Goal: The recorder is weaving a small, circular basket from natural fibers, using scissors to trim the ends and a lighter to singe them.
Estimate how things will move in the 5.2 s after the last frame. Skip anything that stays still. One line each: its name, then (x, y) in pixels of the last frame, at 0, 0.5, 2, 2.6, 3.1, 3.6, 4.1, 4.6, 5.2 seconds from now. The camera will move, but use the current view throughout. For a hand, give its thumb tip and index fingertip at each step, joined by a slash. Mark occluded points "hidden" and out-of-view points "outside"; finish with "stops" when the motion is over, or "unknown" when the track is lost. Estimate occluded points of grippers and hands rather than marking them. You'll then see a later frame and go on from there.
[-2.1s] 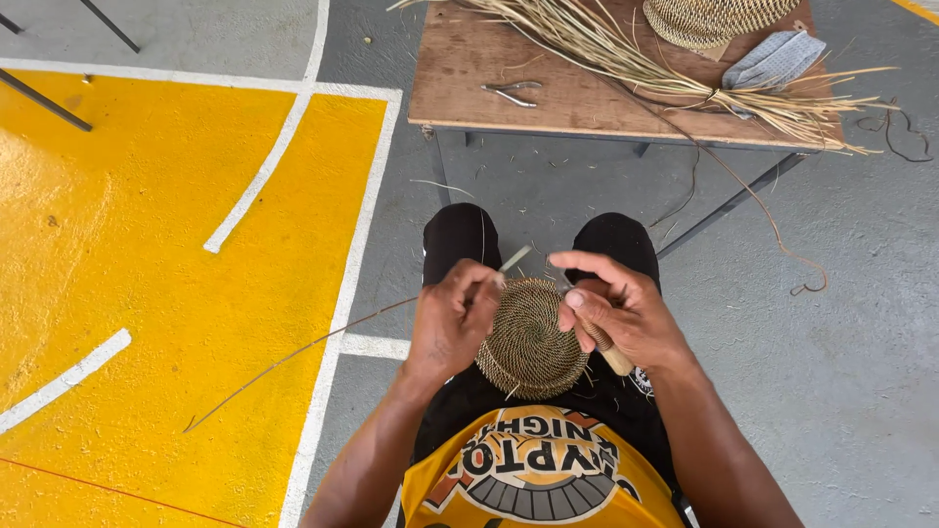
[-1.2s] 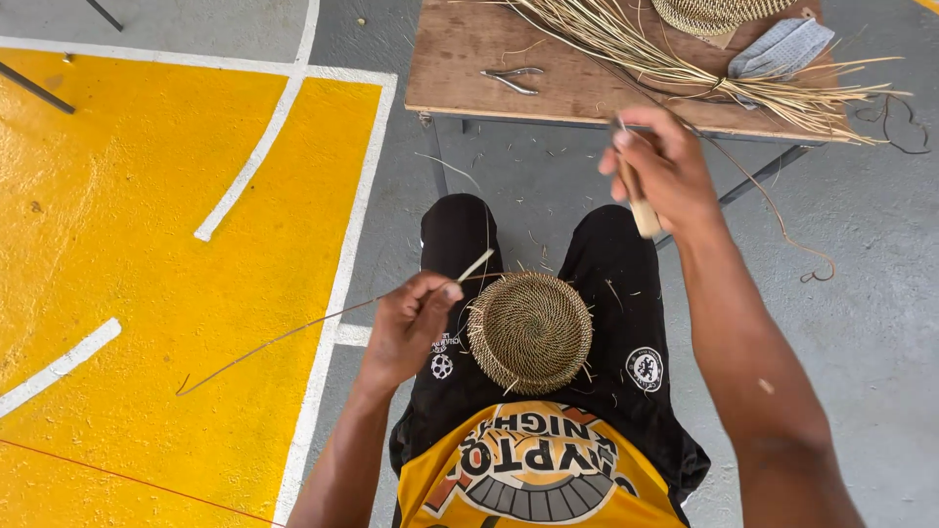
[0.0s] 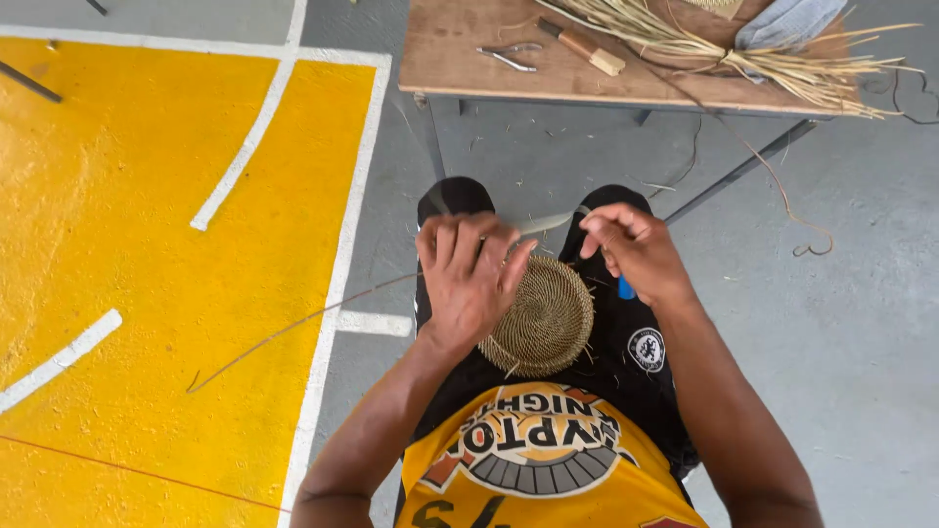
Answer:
small round woven basket: (537, 317) (539, 306) (533, 319) (519, 323) (526, 326) (525, 325) (527, 326) stops
blue-handled awl: (625, 285) hidden hidden hidden (669, 343) hidden hidden hidden hidden
pale fiber strand: (536, 224) (558, 117) (577, 172) (527, 208) (522, 319) (569, 347) (590, 317) (602, 315) (598, 309)
left hand: (532, 244)/(512, 231) (512, 266)/(511, 254) (519, 274)/(521, 260) (517, 267)/(512, 263) (517, 275)/(512, 264) (519, 286)/(519, 272) (518, 288)/(520, 274) (523, 290)/(522, 279) (516, 291)/(530, 274)
right hand: (586, 231)/(578, 231) (565, 247)/(562, 241) (538, 259)/(539, 255) (552, 306)/(540, 302) (731, 293)/(743, 285) (545, 265)/(539, 257) (537, 269)/(537, 265) (543, 268)/(544, 266) (544, 269)/(547, 268)

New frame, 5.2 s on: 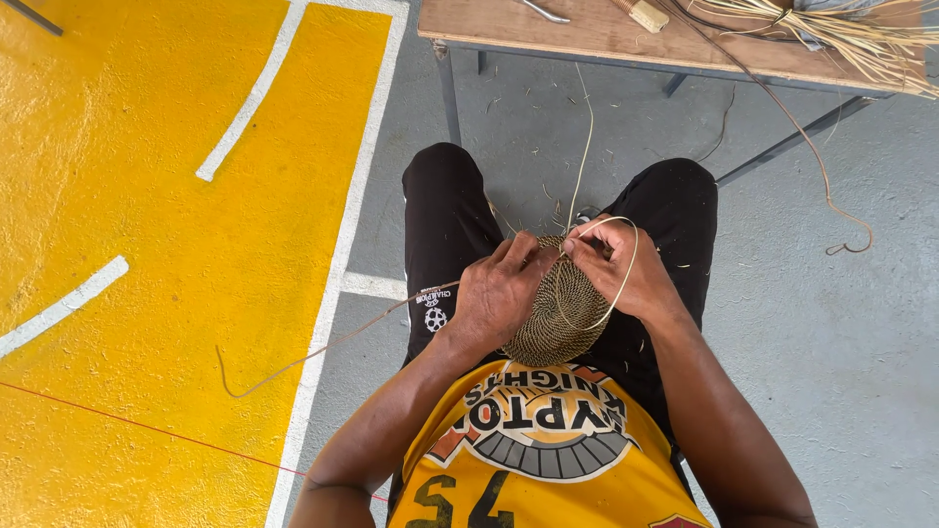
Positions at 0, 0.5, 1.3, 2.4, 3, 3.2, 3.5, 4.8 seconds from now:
pale fiber strand: (621, 290) (595, 294) (557, 210) (567, 289) (622, 80) (567, 90) (544, 80) (544, 266)
left hand: (537, 267)/(553, 250) (548, 264)/(541, 252) (533, 250)/(530, 239) (535, 250)/(532, 242) (537, 251)/(542, 240) (533, 250)/(547, 234) (529, 250)/(542, 229) (537, 262)/(540, 240)
right hand: (568, 246)/(570, 246) (558, 251)/(561, 244) (540, 310)/(536, 294) (574, 299)/(557, 280) (565, 222)/(556, 216) (553, 222)/(550, 211) (550, 254)/(549, 243) (575, 213)/(584, 202)

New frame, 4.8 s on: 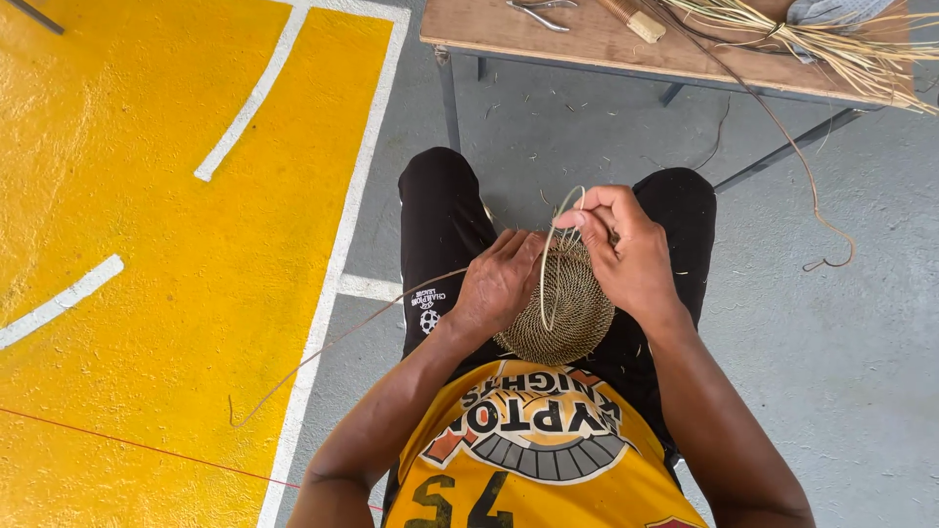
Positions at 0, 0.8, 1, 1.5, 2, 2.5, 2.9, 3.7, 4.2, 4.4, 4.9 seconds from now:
pale fiber strand: (546, 264) (616, 293) (600, 291) (597, 220) (546, 297) (537, 232) (583, 146) (612, 272) (654, 289) (659, 267) (557, 265)
left hand: (539, 260)/(542, 238) (546, 262)/(556, 233) (546, 263)/(556, 235) (546, 257)/(547, 241) (532, 243)/(529, 239) (531, 244)/(530, 236) (539, 250)/(545, 238) (527, 256)/(508, 244) (527, 261)/(510, 259) (530, 264)/(510, 262) (530, 260)/(528, 249)
right hand: (577, 212)/(587, 200) (565, 235)/(568, 225) (564, 236)/(567, 228) (566, 233)/(561, 216) (529, 323)/(517, 323) (521, 326)/(529, 316) (565, 286)/(554, 281) (568, 257)/(579, 249) (569, 259)/(580, 249) (566, 258)/(577, 253) (578, 257)/(580, 234)

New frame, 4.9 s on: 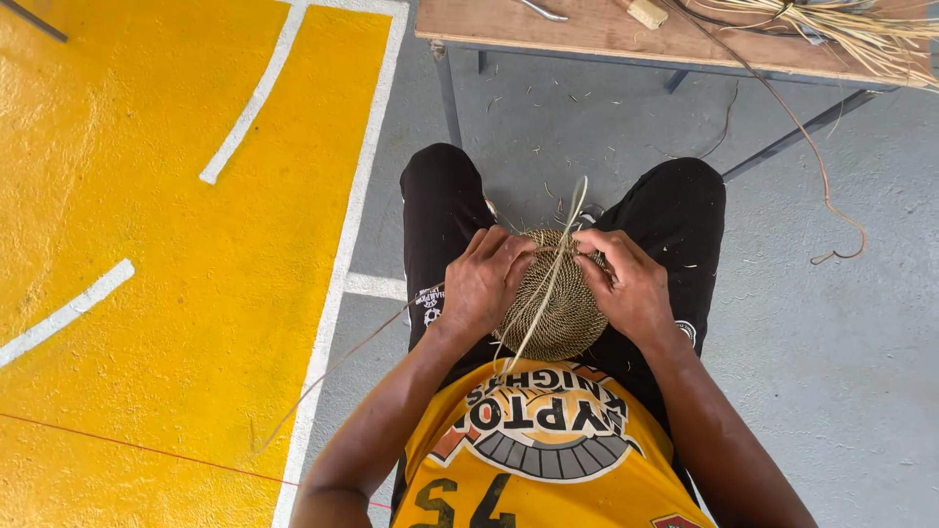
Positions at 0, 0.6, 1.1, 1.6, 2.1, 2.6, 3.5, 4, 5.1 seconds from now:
pale fiber strand: (558, 264) (593, 239) (584, 117) (559, 87) (547, 90) (613, 300) (651, 273) (629, 266) (606, 273)
left hand: (530, 259)/(528, 248) (542, 253)/(545, 236) (539, 250)/(553, 235) (534, 242)/(547, 227) (531, 240)/(545, 225) (534, 236)/(543, 224) (546, 253)/(550, 236) (546, 258)/(549, 241) (542, 262)/(551, 242)
right hand: (578, 255)/(580, 232) (554, 265)/(559, 250) (566, 217)/(569, 213) (555, 249)/(557, 241) (544, 280)/(545, 253) (761, 364)/(770, 317) (578, 218)/(576, 217) (584, 217)/(585, 210) (564, 242)/(563, 224)

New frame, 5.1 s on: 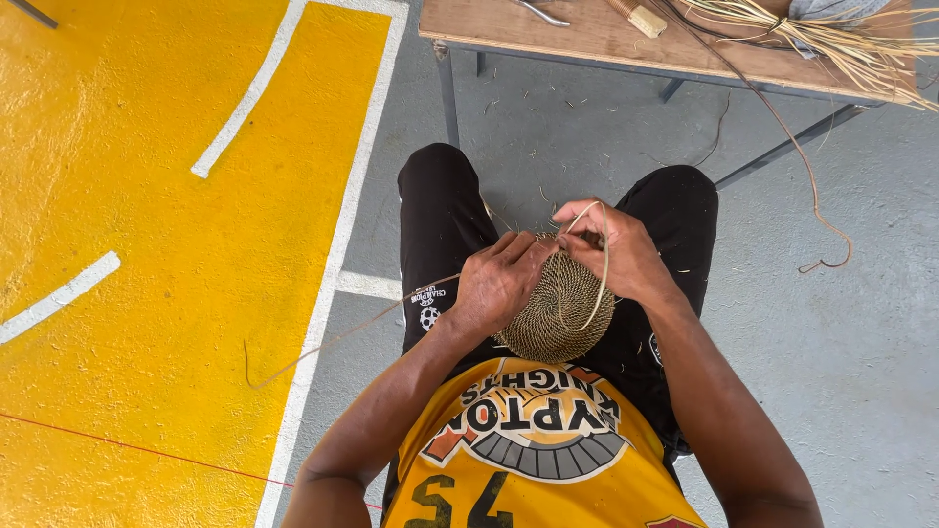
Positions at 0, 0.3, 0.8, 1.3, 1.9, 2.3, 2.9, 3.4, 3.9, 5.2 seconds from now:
pale fiber strand: (605, 271) (590, 212) (564, 198) (536, 193) (538, 210) (596, 126) (581, 108) (585, 98) (553, 270) (597, 225)
left hand: (541, 260)/(551, 240) (539, 251)/(539, 242) (536, 255)/(547, 243) (532, 254)/(547, 232) (529, 260)/(543, 238) (528, 252)/(543, 224) (536, 246)/(540, 230) (532, 242)/(541, 226) (542, 250)/(556, 232) (542, 258)/(551, 231)
right hand: (563, 240)/(562, 222) (599, 231)/(599, 219) (561, 226)/(558, 222) (546, 268)/(542, 261) (537, 292)/(528, 285) (560, 275)/(554, 254) (552, 213)/(550, 207) (542, 244)/(545, 238) (644, 245)/(669, 233) (563, 232)/(558, 214)

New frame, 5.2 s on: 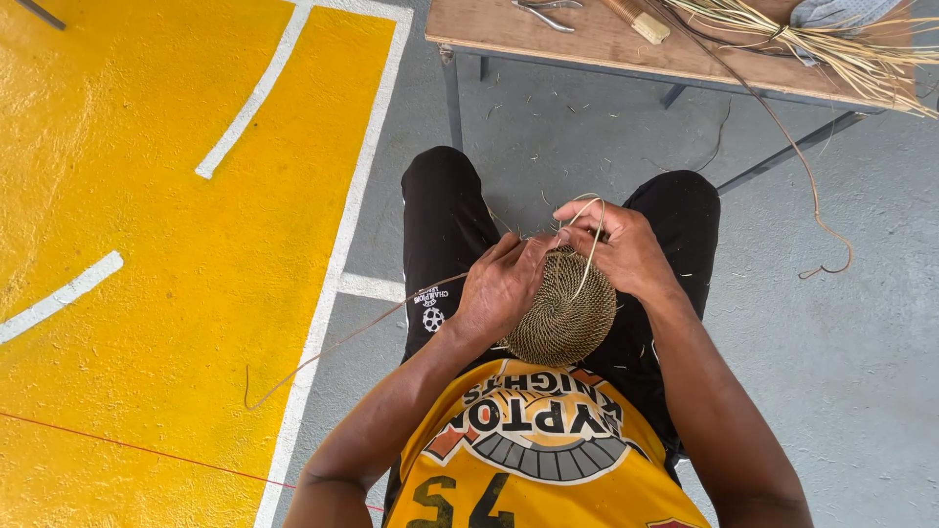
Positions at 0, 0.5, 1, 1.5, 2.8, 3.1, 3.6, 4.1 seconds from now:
small round woven basket: (560, 304) (561, 306) (559, 304) (560, 306) (553, 303) (537, 306) (538, 303) (551, 297)
pale fiber strand: (599, 227) (594, 233) (605, 234) (591, 235) (533, 210) (543, 203) (557, 224) (554, 292)
right hand: (564, 234)/(559, 216) (560, 240)/(556, 222) (562, 239)/(556, 219) (556, 242)/(552, 222) (549, 221)/(554, 217) (546, 259)/(545, 251) (531, 295)/(526, 279) (539, 346)/(526, 342)

